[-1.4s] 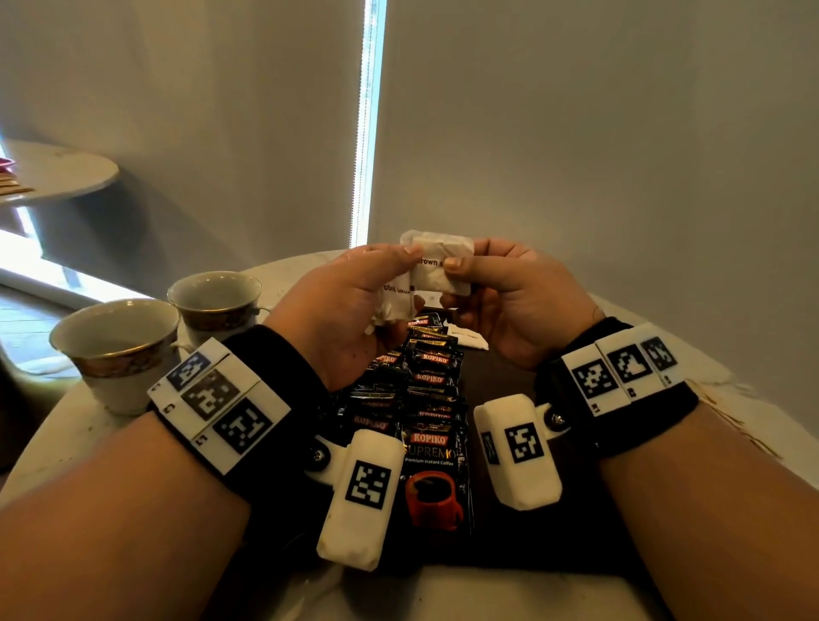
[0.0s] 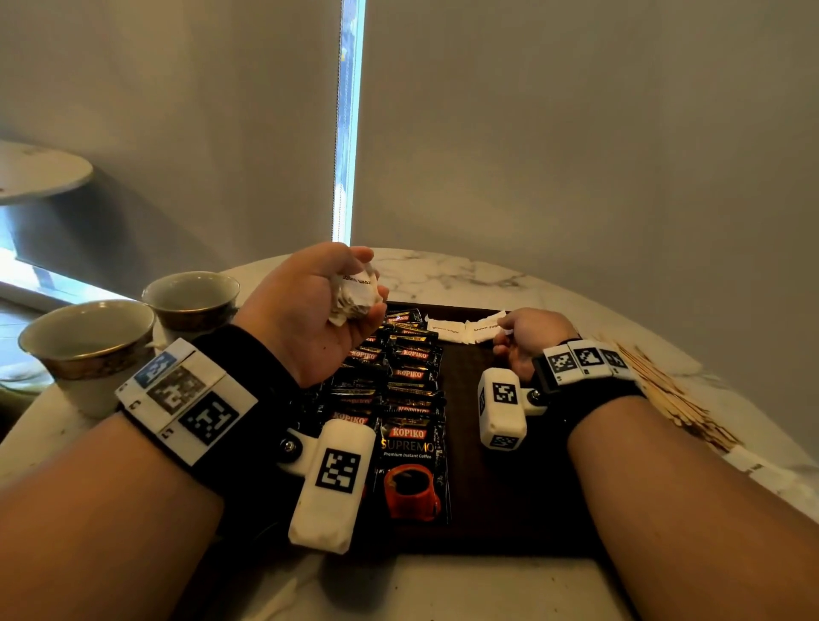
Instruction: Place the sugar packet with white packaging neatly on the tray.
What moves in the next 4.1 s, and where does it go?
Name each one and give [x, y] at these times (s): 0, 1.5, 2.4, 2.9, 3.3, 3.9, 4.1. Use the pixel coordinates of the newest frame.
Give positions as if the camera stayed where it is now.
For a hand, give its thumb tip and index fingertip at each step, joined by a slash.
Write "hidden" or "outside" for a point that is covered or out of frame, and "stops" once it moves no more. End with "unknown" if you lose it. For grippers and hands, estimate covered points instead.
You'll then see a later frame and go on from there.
bunch of white sugar packets: [354, 294] [367, 307] [388, 325] [376, 305] [366, 300] stops
white sugar packet: hidden [393, 267] [452, 311] [437, 271] [467, 331] [456, 335] [456, 336]
left hand: [362, 266]/[376, 255] [382, 282]/[402, 261] [435, 277]/[425, 280] [396, 263]/[394, 268] [385, 259]/[383, 268] stops
right hand: [502, 325]/[494, 330] [462, 229]/[454, 263] [435, 263]/[430, 248] [445, 278]/[436, 263] [484, 334]/[471, 332] [475, 342]/[456, 329] [474, 342]/[457, 328]

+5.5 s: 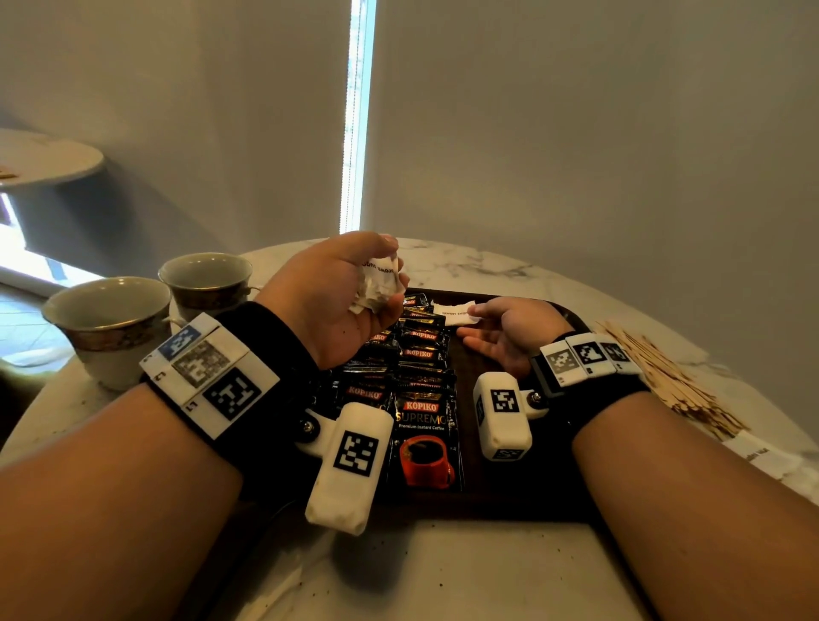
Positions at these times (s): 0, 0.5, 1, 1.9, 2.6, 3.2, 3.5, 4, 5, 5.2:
bunch of white sugar packets: [376, 286] [378, 283] [382, 295] [387, 304] [382, 292] [373, 285] [372, 283] [369, 281] [385, 295] [383, 293]
white sugar packet: hidden hidden [413, 263] [445, 288] [424, 262] [506, 290] [498, 314] [494, 318] [488, 326] [488, 326]
left hand: [397, 246]/[398, 250] [385, 253]/[408, 251] [404, 267]/[414, 257] [435, 260]/[435, 265] [408, 244]/[405, 246] [396, 238]/[395, 243] [398, 239]/[398, 252] [391, 238]/[396, 254] [402, 282]/[408, 274] [405, 269]/[406, 255]
right hand: [472, 312]/[463, 311] [483, 301]/[479, 307] [447, 251]/[437, 269] [443, 248]/[440, 235] [436, 265]/[429, 254] [522, 307]/[515, 302] [518, 323]/[505, 324] [510, 315]/[501, 316] [522, 264]/[512, 271] [477, 230]/[471, 240]

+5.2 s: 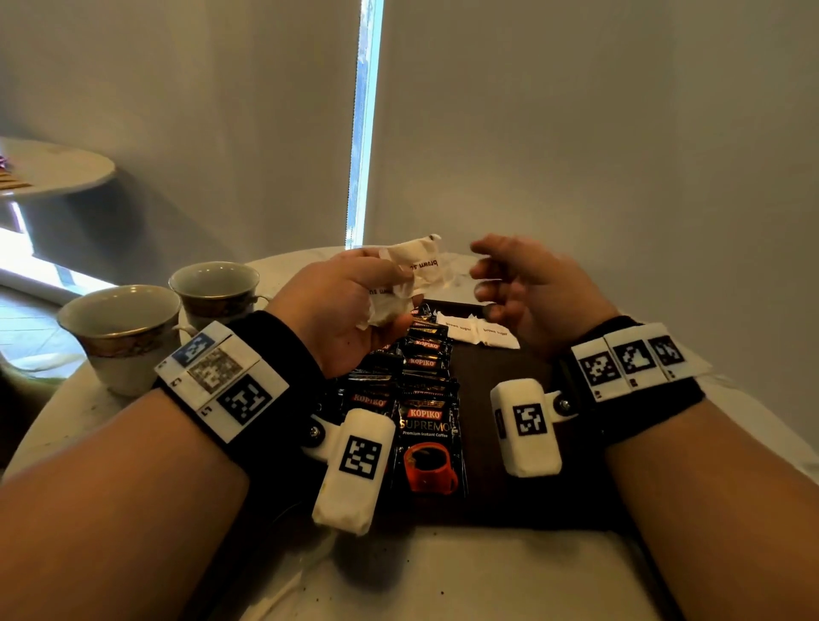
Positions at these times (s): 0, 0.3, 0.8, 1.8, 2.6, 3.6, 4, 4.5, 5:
white sugar packet: [416, 262] [421, 263] [461, 283] [473, 248] [467, 328] [462, 335] [464, 334] [463, 336] [456, 336]
left hand: [409, 280]/[410, 265] [416, 278]/[420, 267] [426, 264]/[419, 273] [409, 254]/[405, 263] [400, 260]/[405, 256] stops
right hand: [479, 242]/[474, 251] [444, 281]/[455, 275] [465, 256]/[455, 242] [482, 265]/[477, 251] [494, 341]/[477, 327] [485, 343]/[475, 329] [485, 343]/[475, 327] [483, 339]/[480, 333] [480, 324]/[471, 322]

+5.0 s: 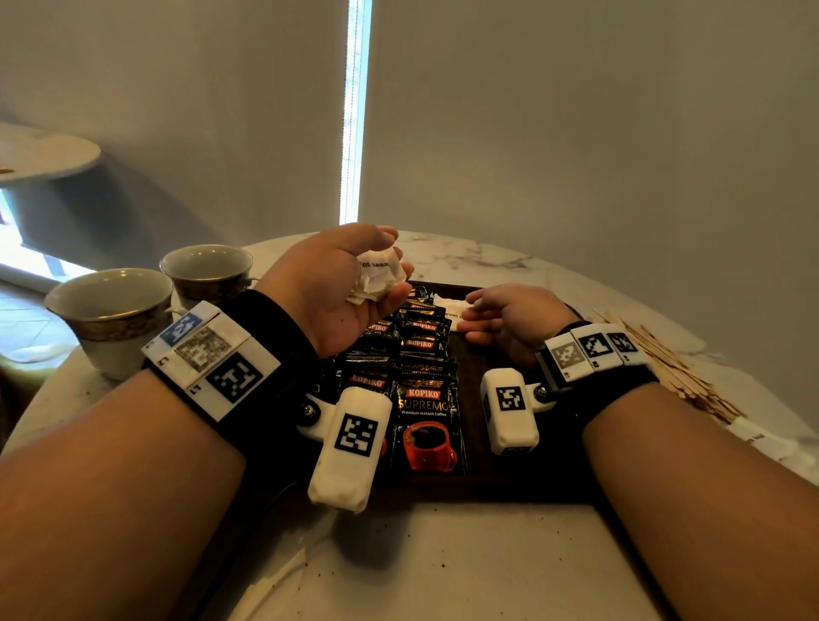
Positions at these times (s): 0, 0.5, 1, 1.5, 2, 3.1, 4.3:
bunch of white sugar packets: [376, 275] [378, 276] [391, 288] [386, 283] [383, 292] [369, 277] [373, 278]
white sugar packet: hidden hidden [416, 236] [437, 233] [426, 258] [519, 279] [502, 319]
left hand: [393, 239]/[402, 237] [395, 240]/[404, 243] [408, 261]/[422, 247] [399, 264]/[415, 244] [426, 249]/[424, 249] [397, 232]/[398, 242] [393, 238]/[402, 239]
right hand: [477, 305]/[468, 304] [474, 305]/[463, 304] [445, 245]/[438, 260] [451, 247]/[444, 243] [432, 253]/[420, 245] [526, 283]/[516, 286] [525, 321]/[507, 313]

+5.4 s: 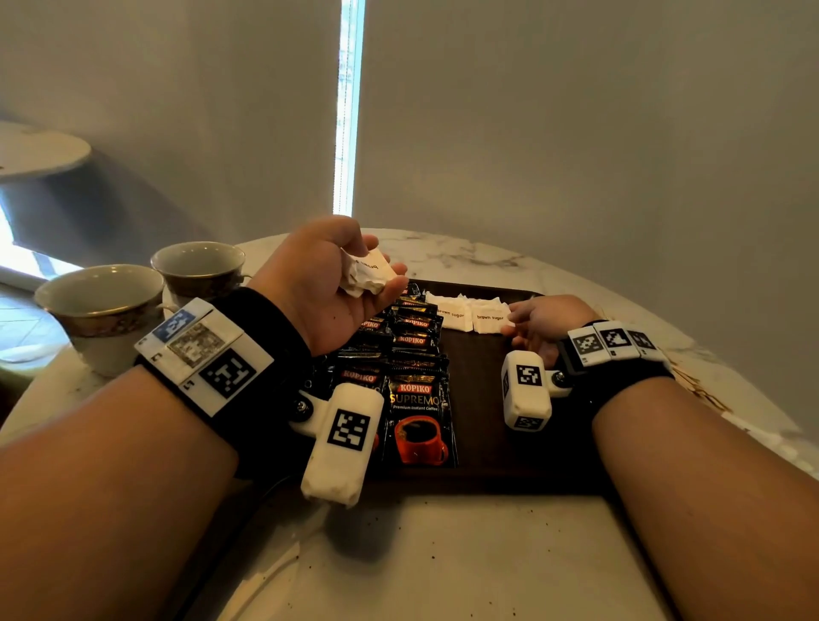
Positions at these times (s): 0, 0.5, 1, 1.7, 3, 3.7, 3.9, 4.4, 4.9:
bunch of white sugar packets: [365, 273] [375, 282] [375, 283] [377, 287] [360, 273] stops
white sugar packet: hidden [393, 257] [406, 230] [439, 260] [465, 302] [457, 316] stops
left hand: [366, 251]/[385, 240] [384, 271]/[396, 248] [413, 254]/[405, 239] [419, 243]/[422, 249] [390, 225]/[386, 241] [393, 227]/[392, 241] [393, 228]/[390, 241] stops
right hand: [514, 318]/[506, 316] [513, 306]/[510, 310] [439, 236]/[436, 249] [437, 239]/[432, 236] [485, 311]/[477, 313] [473, 321]/[461, 309] [471, 322]/[460, 311] [476, 323]/[467, 311] [479, 325]/[471, 315]

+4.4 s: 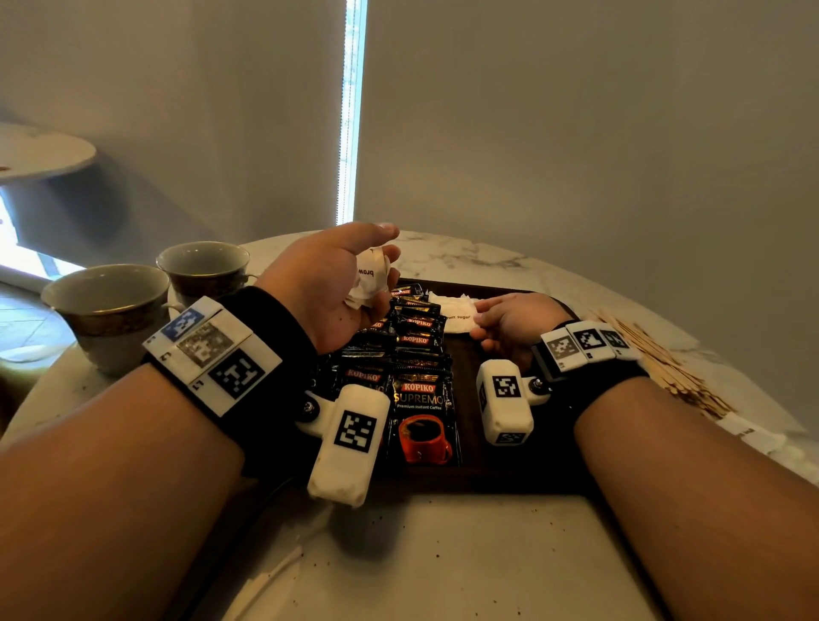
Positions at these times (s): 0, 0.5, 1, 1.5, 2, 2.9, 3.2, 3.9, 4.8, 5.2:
bunch of white sugar packets: [369, 278] [368, 278] [370, 277] [389, 277] [382, 282] [381, 277] [378, 276] stops
white sugar packet: hidden hidden hidden [401, 250] [409, 242] [421, 241] [421, 245] [509, 254] [502, 320] [501, 321]
left hand: [395, 231]/[396, 240] [395, 234]/[396, 242] [384, 246]/[393, 245] [400, 262]/[414, 243] [418, 246]/[405, 242] [405, 244]/[402, 240] [398, 230]/[405, 238] [394, 225]/[396, 246] [392, 234]/[398, 251] [394, 237]/[399, 247]
right hand: [479, 323]/[470, 312] [482, 325]/[474, 316] [483, 319]/[475, 312] [477, 242]/[470, 255] [423, 260]/[431, 260] [434, 237]/[436, 234] [442, 241]/[445, 237] [522, 251]/[520, 258] [519, 316]/[509, 324] [516, 317]/[510, 324]

